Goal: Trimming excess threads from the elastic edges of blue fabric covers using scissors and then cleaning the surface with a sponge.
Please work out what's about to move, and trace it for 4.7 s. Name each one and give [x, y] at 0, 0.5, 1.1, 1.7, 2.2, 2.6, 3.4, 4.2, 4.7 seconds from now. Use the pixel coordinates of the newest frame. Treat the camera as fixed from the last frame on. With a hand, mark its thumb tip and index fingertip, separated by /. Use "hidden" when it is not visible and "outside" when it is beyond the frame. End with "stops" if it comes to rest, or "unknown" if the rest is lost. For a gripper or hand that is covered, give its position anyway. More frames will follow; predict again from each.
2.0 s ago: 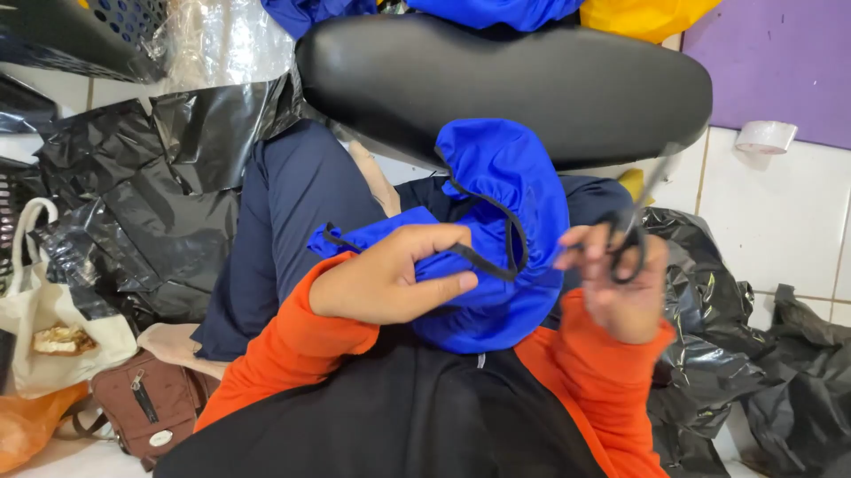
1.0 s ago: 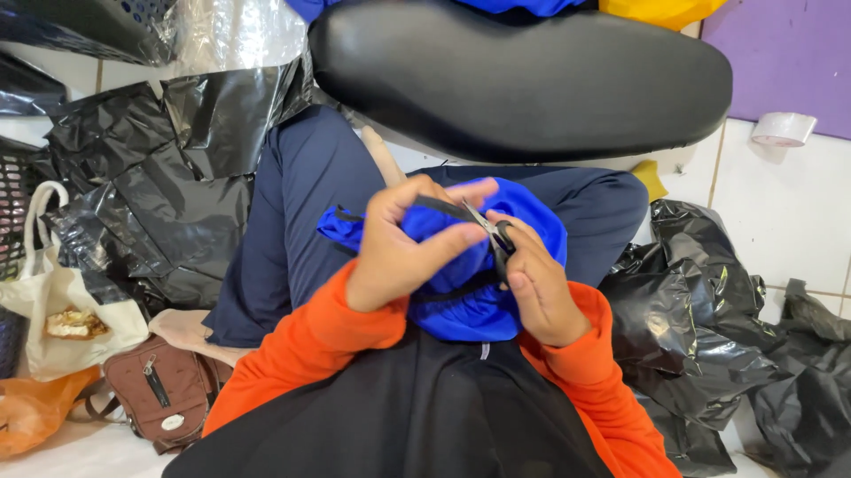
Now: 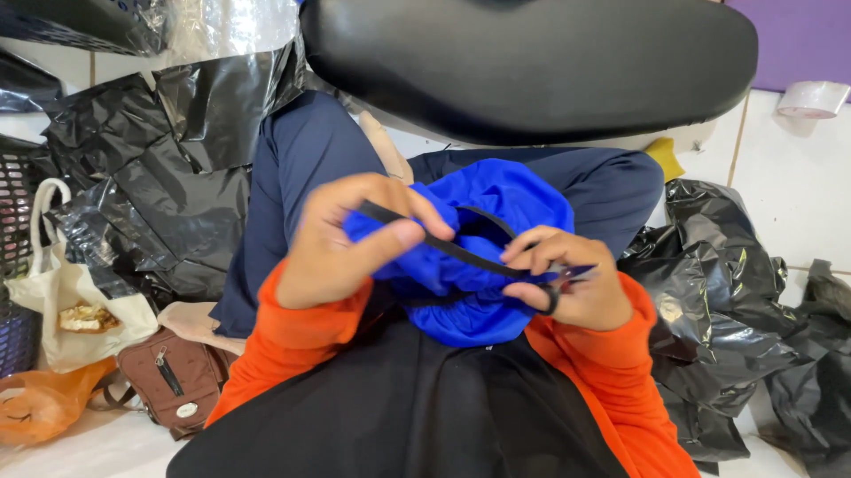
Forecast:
blue fabric cover with black elastic edge: [476, 250] [477, 251] [508, 243] [499, 235] stops
black-handled scissors: [553, 279] [641, 320] [619, 334] [634, 311] [560, 309] [564, 305] [579, 303] [559, 297] [565, 307]
left hand: [426, 224]/[405, 240] [360, 220]/[338, 227] [466, 261]/[474, 258] [483, 282]/[501, 289] [516, 284]/[509, 280] [511, 283]/[512, 277] [512, 265]/[508, 266] [507, 260]/[505, 268] [509, 269]/[506, 276]
right hand: [503, 290]/[532, 277] [586, 312]/[609, 304] [576, 355]/[583, 318] [576, 334]/[612, 271] [529, 336]/[559, 288] [533, 316]/[567, 288] [553, 307]/[570, 292] [548, 301]/[570, 286] [534, 324]/[568, 294]

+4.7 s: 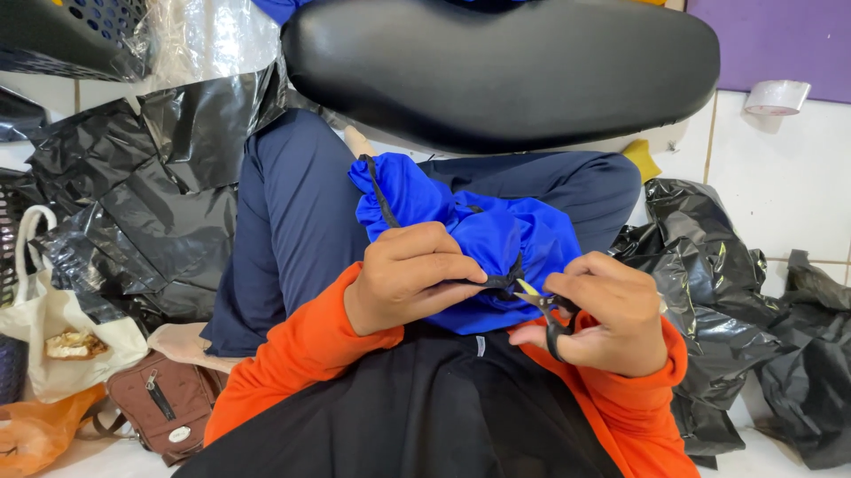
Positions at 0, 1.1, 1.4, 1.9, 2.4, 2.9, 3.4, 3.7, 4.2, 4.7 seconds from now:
blue fabric cover with black elastic edge: [476, 239] [464, 238] [458, 257] [466, 267] [461, 244] [461, 233] [477, 246] [483, 247] [477, 245] [487, 244]
black-handled scissors: [544, 305] [514, 281] [563, 266] [592, 269] [559, 270] [563, 252] [569, 288] [558, 306] [566, 286] [628, 293]
left hand: [485, 270]/[482, 278] [469, 271]/[460, 271] [457, 265]/[426, 274] [458, 249]/[444, 256] [529, 293]/[491, 279] [519, 363]/[521, 242] [492, 258]/[499, 274] [504, 263]/[490, 292] [508, 266]/[499, 287] [494, 241]/[478, 268]
right hand: [515, 324]/[546, 293] [481, 278]/[492, 248] [507, 294]/[516, 264] [542, 309]/[545, 275] [505, 279]/[523, 262] [521, 282]/[533, 252] [516, 306]/[545, 266] [508, 312]/[541, 285] [513, 297]/[547, 236] [561, 300]/[590, 251]

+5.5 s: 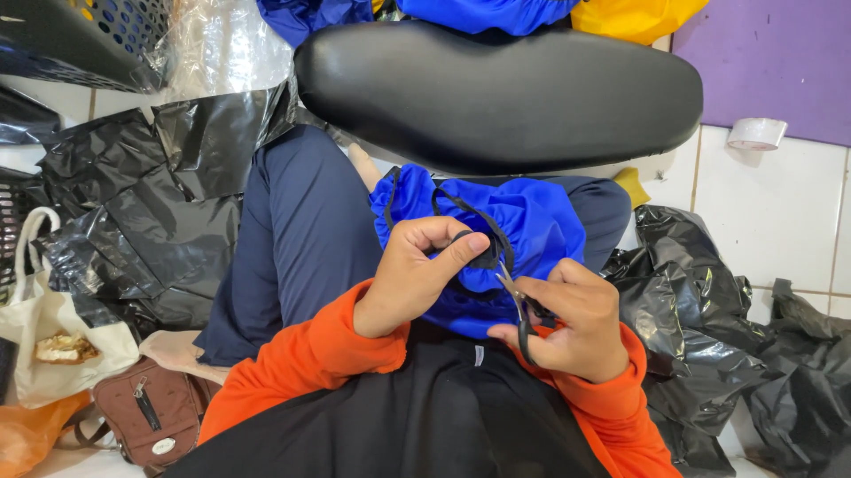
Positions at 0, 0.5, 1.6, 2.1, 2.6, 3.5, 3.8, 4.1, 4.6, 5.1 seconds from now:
black-handled scissors: [519, 300] [515, 292] [516, 296] [533, 297] [569, 272] [733, 290] [734, 196] [631, 261] [524, 292] [527, 286]
left hand: [488, 234]/[485, 257] [482, 233]/[479, 255] [482, 235]/[479, 257] [482, 233]/[479, 255] [498, 238]/[494, 264] [491, 270]/[458, 254] [472, 239]/[464, 241] [469, 229]/[479, 247] [470, 243]/[489, 255] [473, 240]/[488, 251]
right hand: [493, 324]/[514, 292] [490, 303]/[511, 283] [494, 309]/[514, 289] [497, 311]/[515, 282] [516, 257]/[546, 221] [661, 279]/[707, 245] [683, 191]/[732, 145] [577, 294]/[586, 246] [512, 311]/[529, 279] [525, 292]/[538, 273]

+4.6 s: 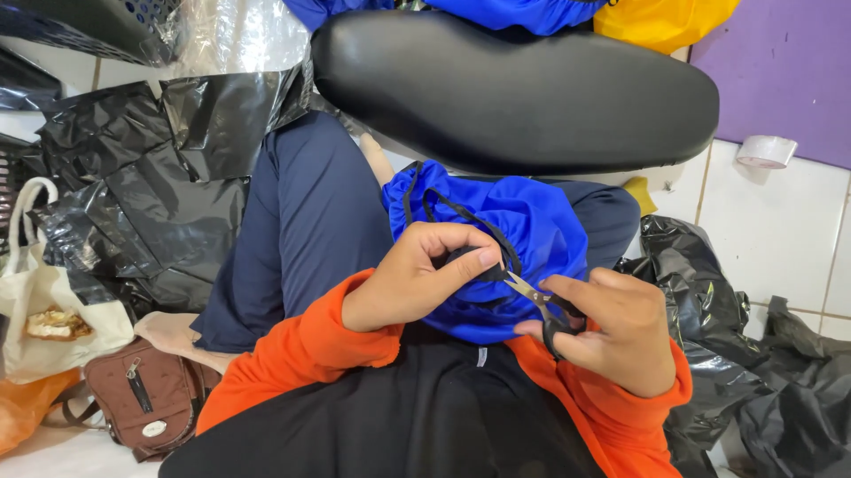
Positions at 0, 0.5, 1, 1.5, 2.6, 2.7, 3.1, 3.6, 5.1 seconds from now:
blue fabric cover with black elastic edge: [492, 250] [493, 250] [491, 248] [489, 247] [466, 172] [463, 168] [456, 162] [452, 159] [458, 164]
black-handled scissors: [539, 300] [541, 294] [540, 284] [549, 302] [492, 282] [491, 279] [491, 270] [495, 267] [499, 249]
left hand: [492, 248]/[509, 261] [493, 245]/[508, 257] [494, 239]/[507, 250] [492, 233]/[504, 239] [467, 217]/[474, 189] [463, 212]/[470, 184] [463, 204]/[469, 179] [459, 200]/[467, 173] [481, 209]/[488, 183]
right hand: [525, 318]/[545, 288] [539, 300]/[554, 282] [547, 294]/[546, 276] [517, 326]/[542, 290] [463, 324]/[463, 293] [464, 320]/[463, 289] [468, 312]/[462, 283] [472, 309]/[465, 279] [464, 259]/[493, 247]

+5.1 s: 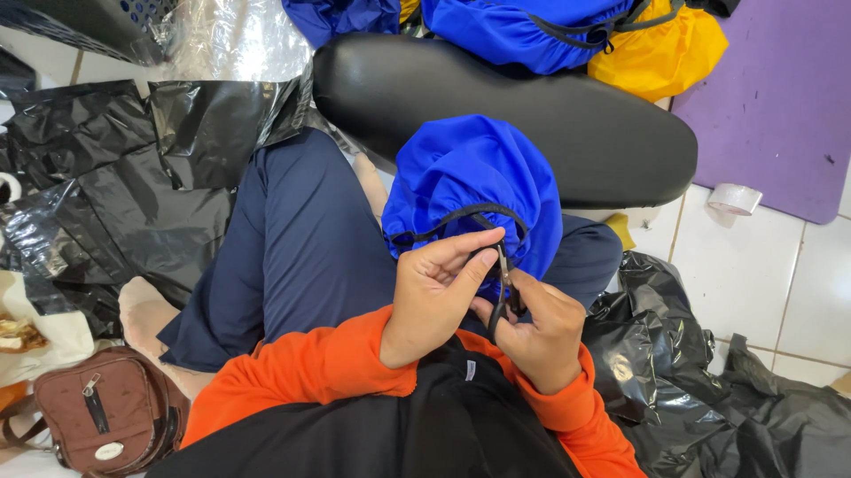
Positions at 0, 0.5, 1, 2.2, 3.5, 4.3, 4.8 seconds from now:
blue fabric cover with black elastic edge: [475, 203] [472, 207] [476, 212] [571, 221] [493, 282] [460, 263] [469, 264]
black-handled scissors: [505, 287] [507, 288] [512, 293] [759, 318] [582, 323] [653, 305] [618, 275]
left hand: [495, 250]/[503, 224] [493, 253]/[502, 228] [497, 257]/[506, 230] [482, 254]/[470, 231] [536, 319]/[597, 264] [443, 301]/[422, 286] [517, 366]/[557, 217]
right hand: [470, 294]/[500, 284] [474, 299]/[497, 288] [481, 300]/[500, 292] [713, 279]/[738, 284] [521, 351]/[527, 291] [588, 309]/[609, 273] [546, 283]/[566, 253]

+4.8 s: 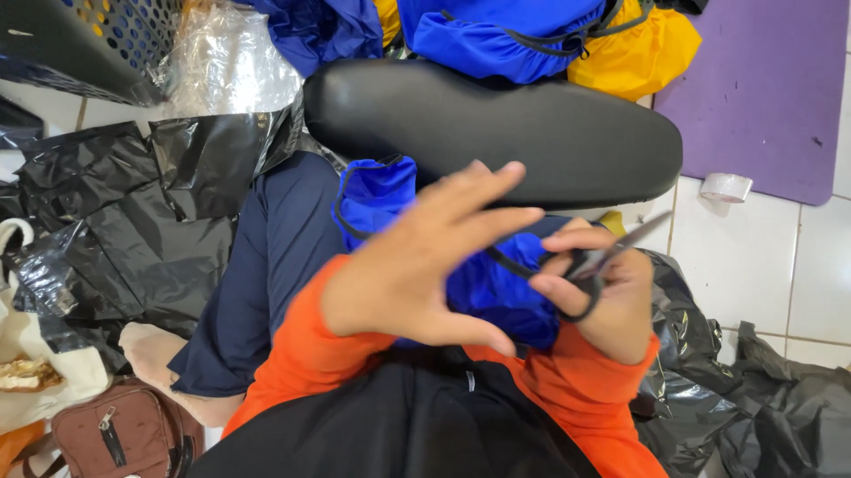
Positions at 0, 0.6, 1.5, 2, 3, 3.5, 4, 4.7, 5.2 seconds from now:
blue fabric cover with black elastic edge: [459, 266] [441, 245] [409, 242] [421, 252] [441, 254] [496, 254] [440, 244] [457, 232] [484, 262]
black-handled scissors: [598, 264] [586, 263] [552, 290] [570, 280] [632, 282] [701, 314] [644, 263] [588, 249] [618, 256]
left hand: [508, 356]/[532, 213] [427, 271]/[421, 263] [423, 255]/[419, 273] [487, 291]/[497, 201] [417, 249]/[413, 245] [398, 242]/[392, 231] [536, 269]/[540, 247] [492, 223]/[482, 225] [477, 235]/[454, 233]
right hand: [533, 277]/[548, 248] [540, 279]/[555, 246] [487, 291]/[517, 267] [508, 296]/[526, 284] [571, 312]/[581, 274] [644, 353]/[658, 298] [574, 271]/[611, 222] [528, 274]/[547, 239] [581, 297]/[586, 248]

